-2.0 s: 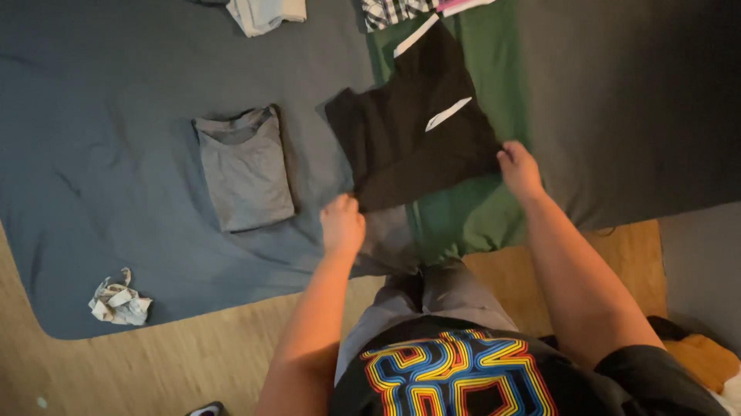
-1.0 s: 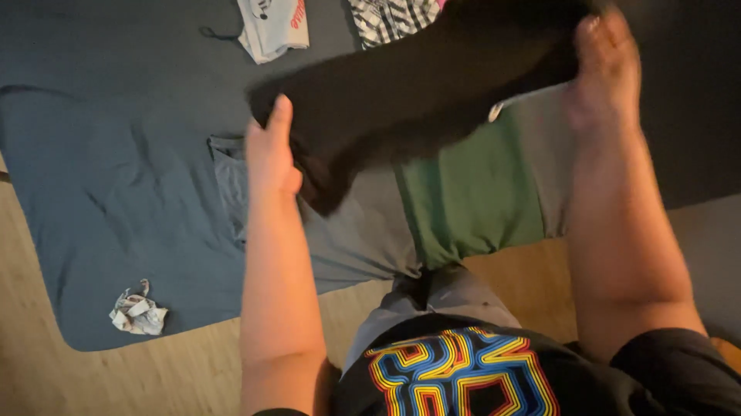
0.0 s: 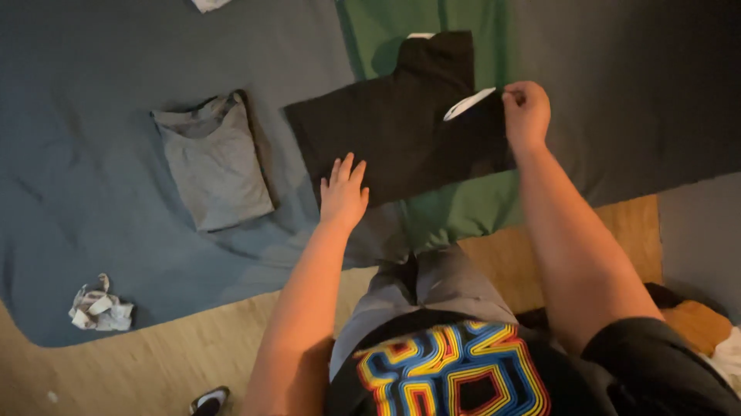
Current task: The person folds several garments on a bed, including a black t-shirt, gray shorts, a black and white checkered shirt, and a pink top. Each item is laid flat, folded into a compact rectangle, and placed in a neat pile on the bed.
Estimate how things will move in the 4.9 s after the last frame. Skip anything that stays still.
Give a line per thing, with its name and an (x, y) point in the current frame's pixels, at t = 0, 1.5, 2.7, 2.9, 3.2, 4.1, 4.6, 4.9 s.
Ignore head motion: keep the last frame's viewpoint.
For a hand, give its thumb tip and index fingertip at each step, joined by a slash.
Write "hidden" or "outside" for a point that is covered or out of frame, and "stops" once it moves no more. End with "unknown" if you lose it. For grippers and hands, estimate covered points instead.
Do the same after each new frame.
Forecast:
black t-shirt: (399, 129) (421, 154) (454, 124) (460, 137) (464, 134) (313, 194) (217, 168) (234, 174)
left hand: (365, 189)/(362, 164) (331, 161)/(321, 156) (408, 191)/(396, 167) (424, 177)/(411, 160) (432, 153)/(413, 151) (272, 200)/(271, 204) (217, 208)/(205, 206) (228, 224)/(224, 225)
right hand: (501, 99)/(505, 91) (489, 95)/(500, 95) (456, 153)/(440, 136) (480, 142)/(488, 113) (518, 152)/(523, 144) (338, 175)/(325, 156) (263, 191)/(285, 174) (292, 213)/(304, 207)

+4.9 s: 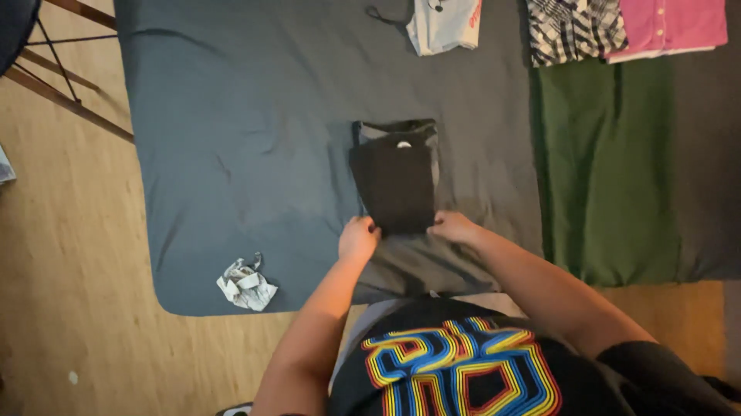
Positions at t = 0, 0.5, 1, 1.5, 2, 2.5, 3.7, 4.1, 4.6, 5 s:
black t-shirt: (395, 185) (393, 178) (387, 169) (393, 177) (395, 179) (397, 172) (392, 177) stops
black and white checkered shirt: (574, 30) (574, 30) (574, 30) (574, 30) (574, 30) (574, 30) (574, 30) (574, 30) outside (581, 122)
left hand: (379, 227)/(372, 228) (367, 160)/(357, 156) (386, 220)/(388, 211) (372, 193)/(368, 186) (373, 160)/(363, 159) (396, 181)/(399, 157) (599, 159)/(605, 130) (575, 171)/(565, 144) (561, 147)/(552, 132) (507, 133)/(512, 136)
right hand: (430, 229)/(436, 226) (415, 152)/(423, 146) (421, 200)/(426, 185) (424, 178)/(433, 170) (407, 147)/(425, 135) (412, 191)/(417, 157) (617, 124)/(616, 104) (591, 68)/(578, 56) (579, 72)/(575, 54) (621, 185)/(612, 173)

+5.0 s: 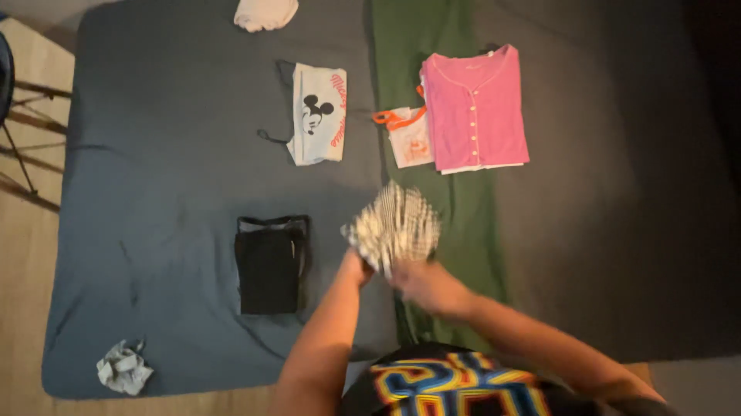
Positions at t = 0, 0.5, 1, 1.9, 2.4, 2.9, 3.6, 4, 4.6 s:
black and white checkered shirt: (395, 228) (401, 262) (354, 288) (329, 321) (296, 318) (311, 402) (453, 265) (427, 259) (410, 254)
left hand: (364, 230)/(378, 231) (406, 316)/(407, 301) (332, 283)/(345, 284) (306, 300)/(328, 277) (293, 298)/(272, 258) (325, 328)/(337, 310) (358, 230)/(364, 218) (387, 324)/(394, 300) (352, 296)/(345, 290)
right hand: (407, 284)/(401, 273) (405, 289)/(409, 285) (380, 299)/(373, 277) (383, 313)/(395, 278) (370, 361)/(393, 308) (396, 346)/(395, 348) (567, 205)/(572, 191) (579, 299)/(568, 284) (489, 243)/(485, 234)

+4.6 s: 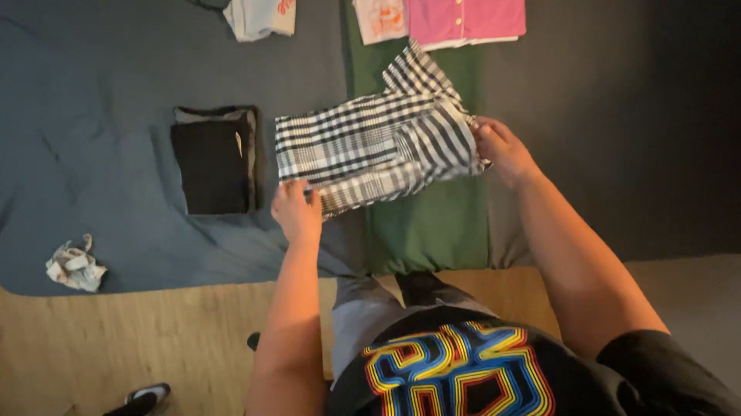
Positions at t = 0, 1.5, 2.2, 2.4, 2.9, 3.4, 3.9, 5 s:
black and white checkered shirt: (382, 144) (381, 156) (378, 169) (386, 169) (380, 176) (382, 181) (386, 182) (392, 177)
left hand: (320, 195)/(311, 189) (298, 198)/(301, 181) (301, 151)/(298, 142) (300, 168)/(298, 159) (323, 217)/(320, 199) (421, 192)/(422, 164) (412, 166)/(401, 157) (306, 201)/(285, 200)
right hand: (475, 135)/(472, 126) (423, 161)/(423, 159) (429, 83)/(441, 72) (443, 95)/(453, 74) (444, 158)/(451, 136) (457, 153)/(465, 147) (457, 154)/(465, 148) (356, 208)/(355, 175)

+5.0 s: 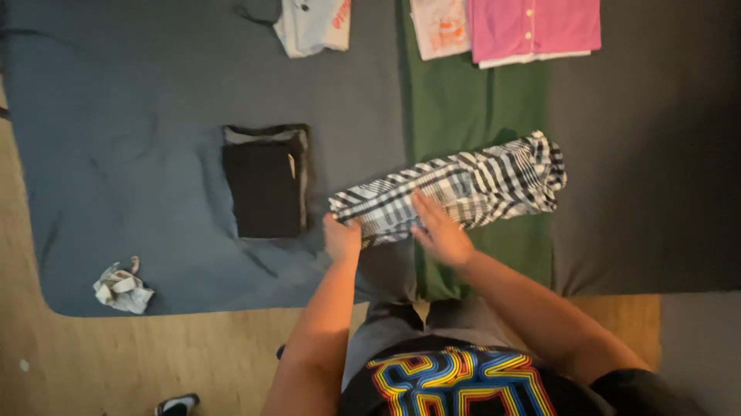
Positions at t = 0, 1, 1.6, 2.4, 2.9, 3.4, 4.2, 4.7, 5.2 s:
black and white checkered shirt: (446, 193) (486, 183) (545, 189) (269, 173) (261, 180) stops
pink buttoned top: (535, 28) (535, 28) (535, 28) (535, 28) (535, 28) (535, 28) (535, 28) (535, 28) outside
left hand: (354, 217)/(331, 215) (440, 199)/(420, 195) (523, 242)/(520, 213) (252, 199)/(237, 179) (245, 229)/(236, 219) (306, 233)/(306, 218) (454, 158)/(461, 137) (463, 168)/(463, 149) (465, 147)/(463, 138)
right hand: (415, 229)/(416, 195) (538, 184)/(544, 159) (576, 166)/(524, 174) (285, 188)/(297, 165) (287, 223)/(305, 186) (331, 264)/(326, 243) (476, 171)/(473, 144) (511, 92)/(505, 74) (508, 62)/(506, 54)

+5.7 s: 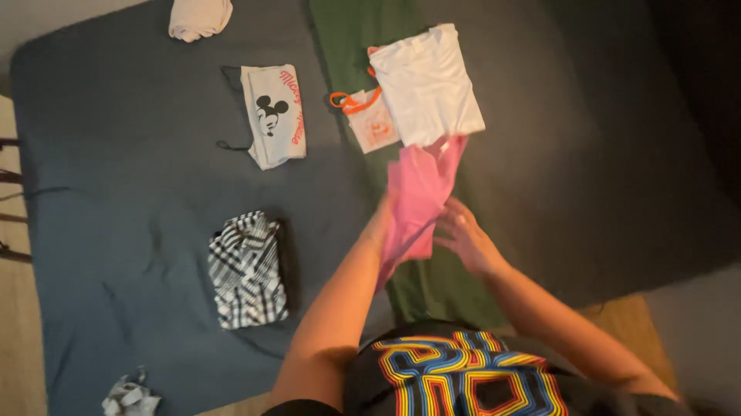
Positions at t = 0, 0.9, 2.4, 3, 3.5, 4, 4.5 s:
pink buttoned top: (417, 202) (392, 314) (472, 259) (443, 279) (454, 275) (446, 271) (464, 236)
left hand: (439, 174)/(444, 158) (295, 264)/(281, 244) (441, 263)/(431, 246) (449, 289)/(459, 287) (397, 312)/(397, 282) (371, 292)/(373, 273) (277, 313)/(277, 311)
right hand: (457, 215)/(446, 200) (466, 298)/(453, 277) (581, 251)/(576, 234) (450, 307)/(451, 234) (515, 248)/(507, 255) (487, 261)/(490, 232) unknown

